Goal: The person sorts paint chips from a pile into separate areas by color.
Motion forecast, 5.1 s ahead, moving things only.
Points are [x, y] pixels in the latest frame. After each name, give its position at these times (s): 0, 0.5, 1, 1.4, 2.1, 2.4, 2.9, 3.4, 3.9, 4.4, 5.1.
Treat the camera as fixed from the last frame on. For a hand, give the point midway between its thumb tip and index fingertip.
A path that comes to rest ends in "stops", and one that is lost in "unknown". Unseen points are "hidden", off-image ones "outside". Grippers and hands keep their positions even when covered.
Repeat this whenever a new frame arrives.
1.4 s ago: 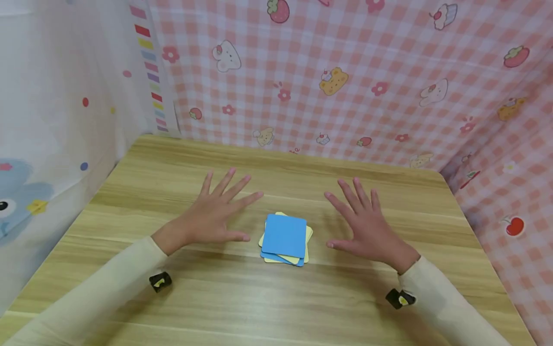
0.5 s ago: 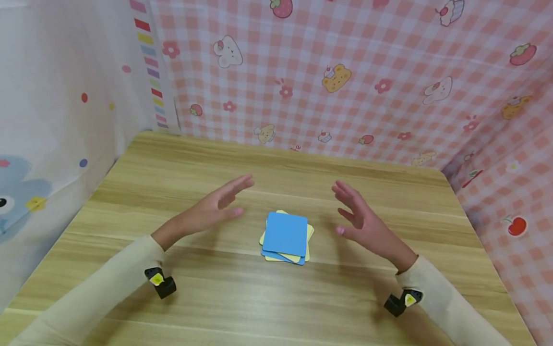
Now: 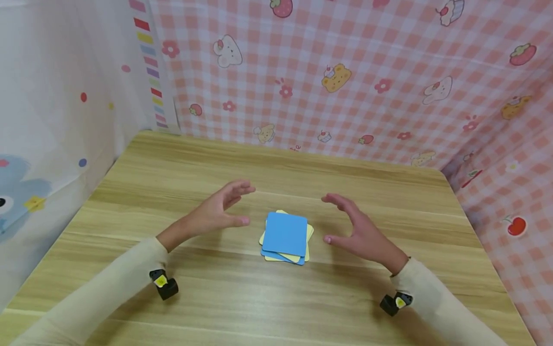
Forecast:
blue square paint chip: [285, 234] [285, 234] [285, 234] [285, 234] [288, 230] [290, 230] [284, 259] [284, 286] [280, 292] stops
left hand: [251, 199] [256, 208] [265, 218] [267, 227] [273, 227] [272, 225] [265, 252] [264, 277] [264, 285] [264, 284] [265, 249]
right hand: [321, 214] [311, 221] [303, 231] [298, 233] [303, 228] [305, 229] [300, 260] [300, 287] [296, 294] [296, 293] [302, 266]

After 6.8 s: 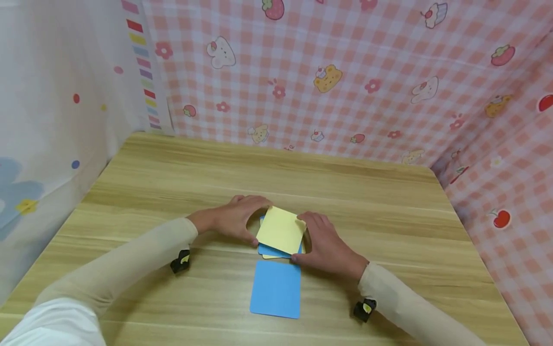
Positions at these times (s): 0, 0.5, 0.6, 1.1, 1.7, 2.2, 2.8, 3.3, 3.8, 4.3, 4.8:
yellow square paint chip: [281, 231] [282, 222] [282, 219] [282, 201] [285, 188] [283, 180] [283, 185] [283, 189] stops
left hand: [267, 222] [267, 216] [267, 214] [266, 197] [268, 184] [267, 177] [268, 182] [268, 185] [267, 187] [267, 184] [271, 179]
right hand: [293, 234] [295, 225] [295, 222] [295, 201] [296, 190] [294, 181] [293, 186] [292, 189] [292, 194] [292, 190] [297, 186]

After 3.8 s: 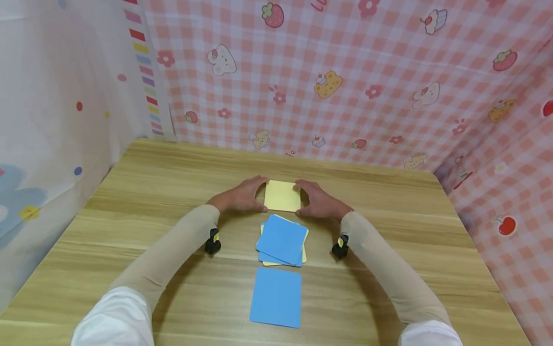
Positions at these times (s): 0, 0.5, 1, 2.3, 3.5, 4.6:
left hand: [268, 192] [268, 189] [271, 184] [272, 218] [269, 230] [266, 225]
right hand: [293, 199] [293, 195] [298, 191] [305, 233] [295, 241] [295, 235]

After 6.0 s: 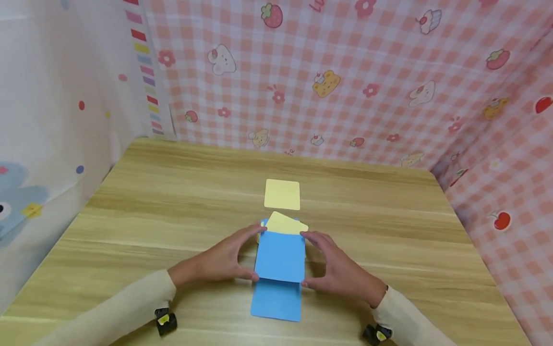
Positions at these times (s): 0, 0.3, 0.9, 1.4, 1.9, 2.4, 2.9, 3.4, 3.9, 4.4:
blue square paint chip: [281, 257] [280, 263] [279, 280] [278, 289] stops
left hand: [264, 248] [264, 254] [262, 270] [264, 278] [264, 282] [262, 276] [264, 258] [265, 242] [265, 227] [265, 223]
right hand: [298, 253] [299, 259] [295, 275] [294, 282] [294, 285] [297, 280] [297, 266] [298, 252] [298, 244] [300, 238]

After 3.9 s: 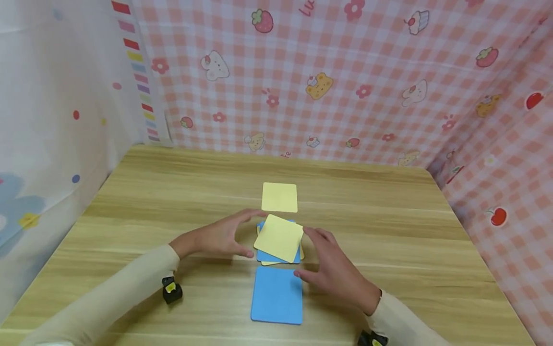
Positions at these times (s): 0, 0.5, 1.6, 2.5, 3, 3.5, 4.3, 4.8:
yellow square paint chip: [279, 238] [279, 238] [276, 236] [276, 231] [276, 226] [278, 217] [277, 202] [278, 199]
left hand: [262, 230] [262, 226] [264, 227] [264, 222] [263, 218] [264, 211] [262, 197] [264, 194]
right hand: [296, 246] [297, 240] [291, 242] [292, 234] [293, 228] [296, 215] [294, 200] [294, 198]

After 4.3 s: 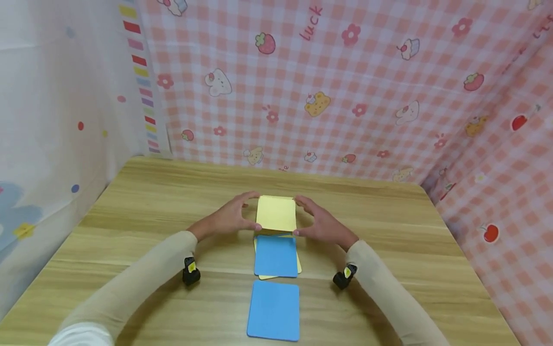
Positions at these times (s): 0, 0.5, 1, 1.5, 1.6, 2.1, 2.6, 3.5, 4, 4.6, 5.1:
left hand: [261, 209] [263, 206] [264, 203] [265, 203] [265, 205] [265, 207] [260, 202] [260, 209] [260, 220] [262, 238] [262, 248]
right hand: [292, 212] [292, 210] [292, 205] [291, 207] [291, 207] [291, 208] [293, 206] [299, 215] [302, 227] [298, 246] [292, 250]

